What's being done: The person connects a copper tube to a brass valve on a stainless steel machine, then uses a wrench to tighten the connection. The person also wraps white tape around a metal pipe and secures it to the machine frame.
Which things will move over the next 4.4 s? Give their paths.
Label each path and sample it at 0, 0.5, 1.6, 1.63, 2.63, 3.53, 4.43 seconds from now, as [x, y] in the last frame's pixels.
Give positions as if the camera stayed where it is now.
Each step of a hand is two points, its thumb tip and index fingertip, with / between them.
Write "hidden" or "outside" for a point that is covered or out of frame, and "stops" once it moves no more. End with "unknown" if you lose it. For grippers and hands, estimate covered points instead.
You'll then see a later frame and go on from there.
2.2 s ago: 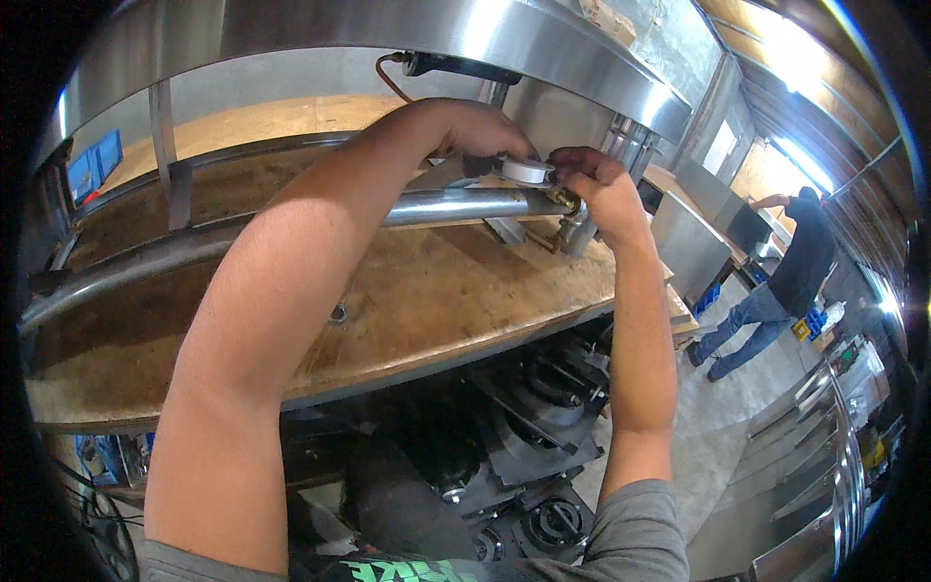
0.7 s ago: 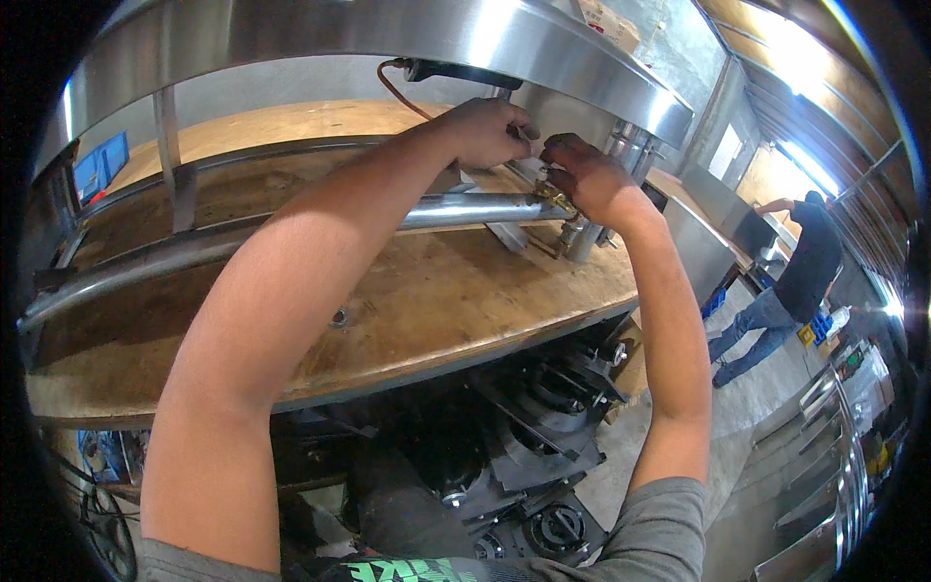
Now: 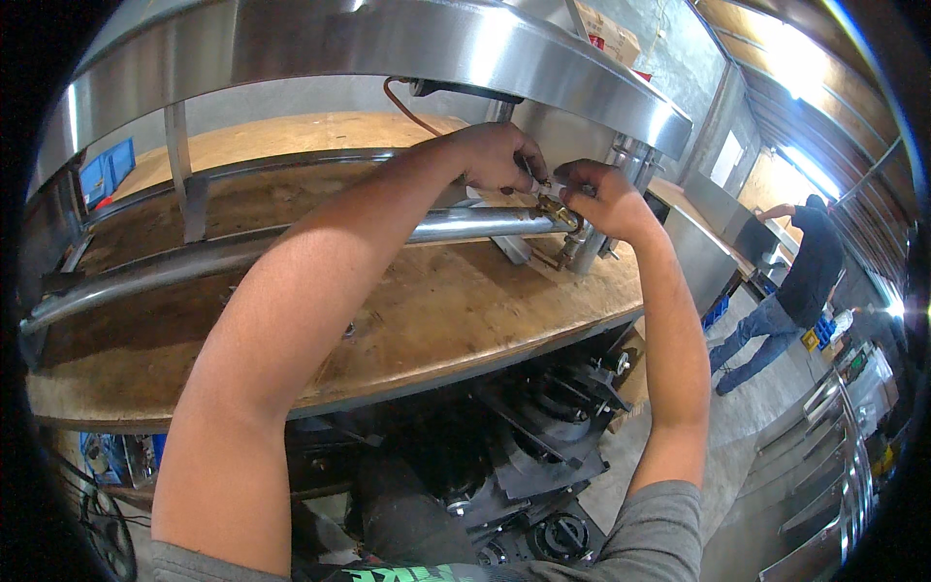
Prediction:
left hand: [530, 195]/[535, 178] [530, 192]/[536, 185] [555, 175]/[549, 187] [557, 175]/[548, 188] [526, 172]/[525, 170] [514, 169]/[520, 162] [532, 188]/[522, 168]
right hand: [568, 197]/[562, 178] [564, 201]/[567, 188] [532, 195]/[564, 199] [531, 196]/[564, 199] [551, 170]/[554, 166] [553, 195]/[526, 171] [557, 189]/[548, 164]

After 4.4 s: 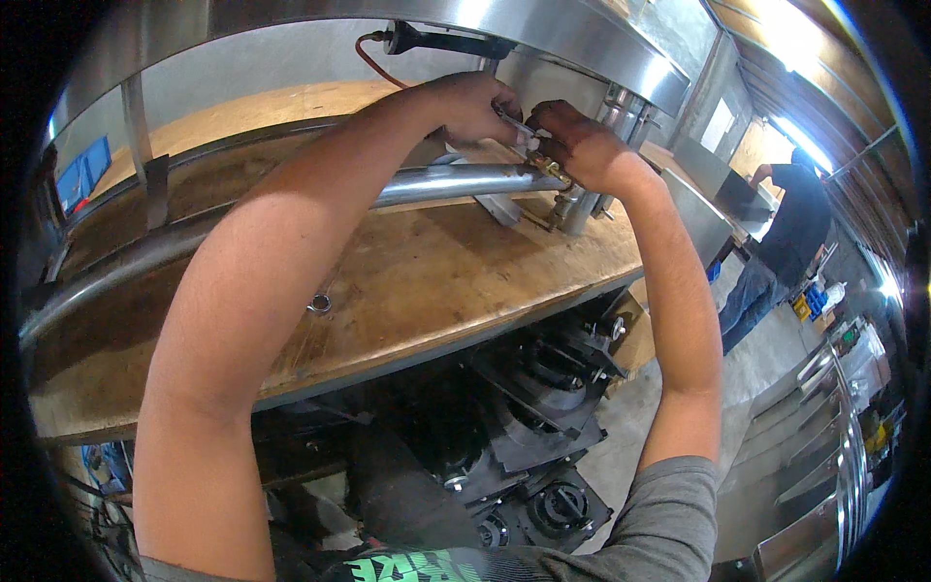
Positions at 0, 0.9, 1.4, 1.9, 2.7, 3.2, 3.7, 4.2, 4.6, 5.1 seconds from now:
left hand: [519, 145]/[507, 126] [522, 156]/[527, 140] [516, 149]/[537, 138] [529, 145]/[547, 136] [543, 147]/[507, 137] [518, 142]/[503, 123] [529, 157]/[521, 147] stops
right hand: [546, 146]/[535, 120] [564, 154]/[565, 130] [570, 151]/[580, 145] [539, 156]/[559, 141] [552, 131]/[537, 123] [545, 149]/[530, 130] [548, 145]/[541, 130] [555, 150]/[545, 137] [556, 153]/[541, 134] [557, 153]/[549, 142]

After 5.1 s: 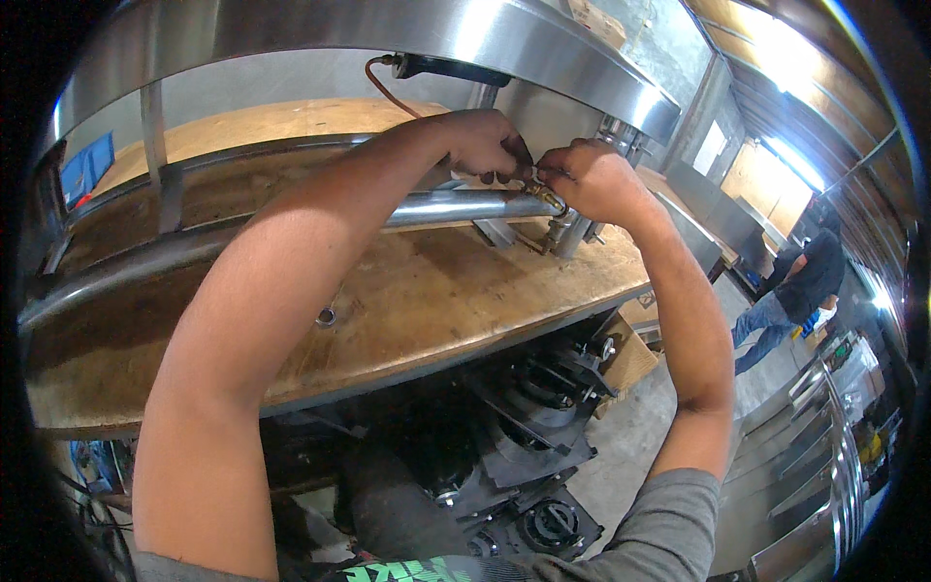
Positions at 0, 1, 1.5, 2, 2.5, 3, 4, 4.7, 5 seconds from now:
left hand: [524, 180]/[524, 174] [501, 164]/[521, 164] [481, 177]/[522, 163] [110, 380]/[106, 360] unknown
right hand: [553, 179]/[545, 168] [588, 268]/[586, 249] [597, 267]/[593, 239] [614, 254]/[623, 235] [408, 275]/[415, 260] [369, 289]/[374, 249] [330, 317]/[353, 273] [316, 306]/[332, 273] [564, 204]/[556, 214]

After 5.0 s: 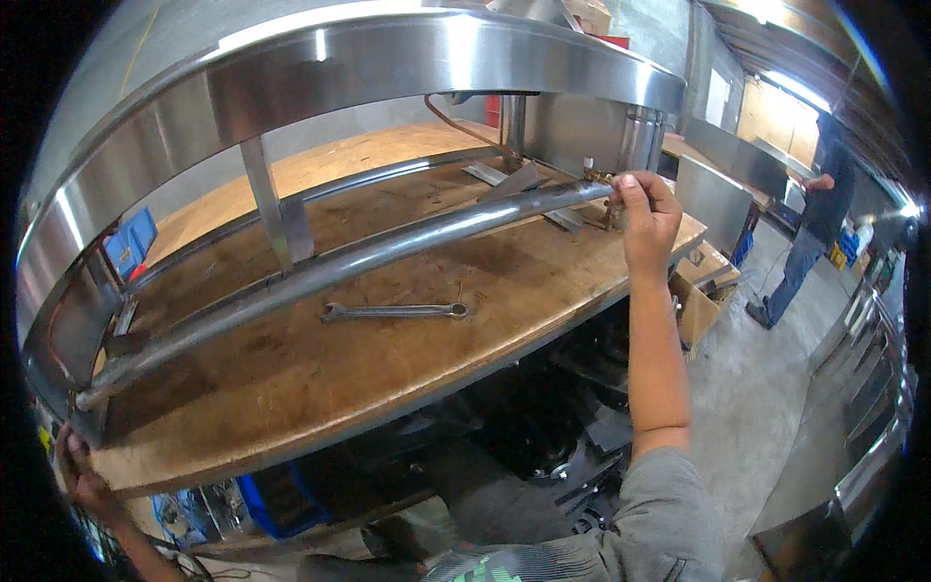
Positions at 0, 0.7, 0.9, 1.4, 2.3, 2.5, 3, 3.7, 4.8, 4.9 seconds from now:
copper tube with brass nut: hidden hidden [466, 95] [535, 102] [589, 112] [589, 116] [594, 109] [576, 108] hidden hidden
left hand: [75, 437]/[67, 424] [423, 107]/[398, 95] [428, 98]/[403, 86] [433, 88]/[409, 79] [582, 121]/[576, 109] [584, 124]/[578, 117] [590, 115]/[585, 100] [580, 117]/[570, 104] [577, 111]/[570, 93] [580, 109]/[573, 90]
right hand: [622, 184]/[616, 194] [574, 238]/[575, 236] [578, 238]/[577, 234] [648, 153]/[652, 143] [598, 125]/[605, 117] [600, 128]/[607, 119] [600, 118]/[610, 109] [596, 118]/[590, 113] [574, 93]/[575, 85] [577, 94]/[574, 86]

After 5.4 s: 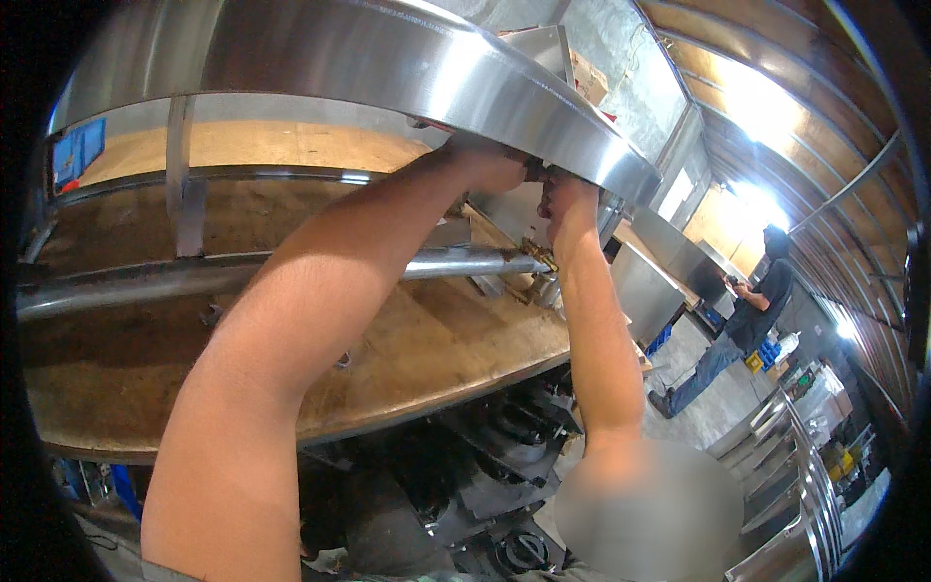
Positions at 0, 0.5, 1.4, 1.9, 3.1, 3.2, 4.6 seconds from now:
right hand: [553, 163]/[550, 171] [536, 161]/[539, 178] [543, 150]/[541, 163] [540, 164]/[534, 165] [531, 166]/[523, 159] [531, 165]/[524, 161] [513, 155]/[520, 160]

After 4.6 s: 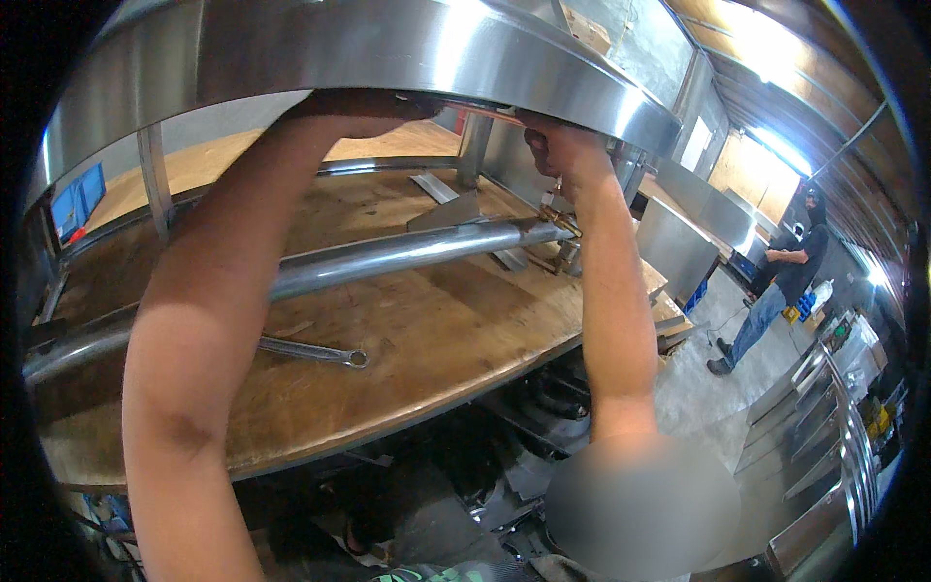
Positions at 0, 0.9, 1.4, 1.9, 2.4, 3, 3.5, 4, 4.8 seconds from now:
copper tube with brass nut: [480, 111] [500, 113] [541, 137] [549, 166] [546, 169] [554, 166] [563, 158] [567, 155] [567, 165]
right hand: [518, 118]/[526, 122] [525, 114]/[530, 119] [533, 155]/[534, 143] [538, 188]/[542, 171] [536, 192]/[539, 175] [540, 182]/[546, 166] [556, 171]/[548, 174] [564, 171]/[555, 174] [558, 183]/[553, 165]

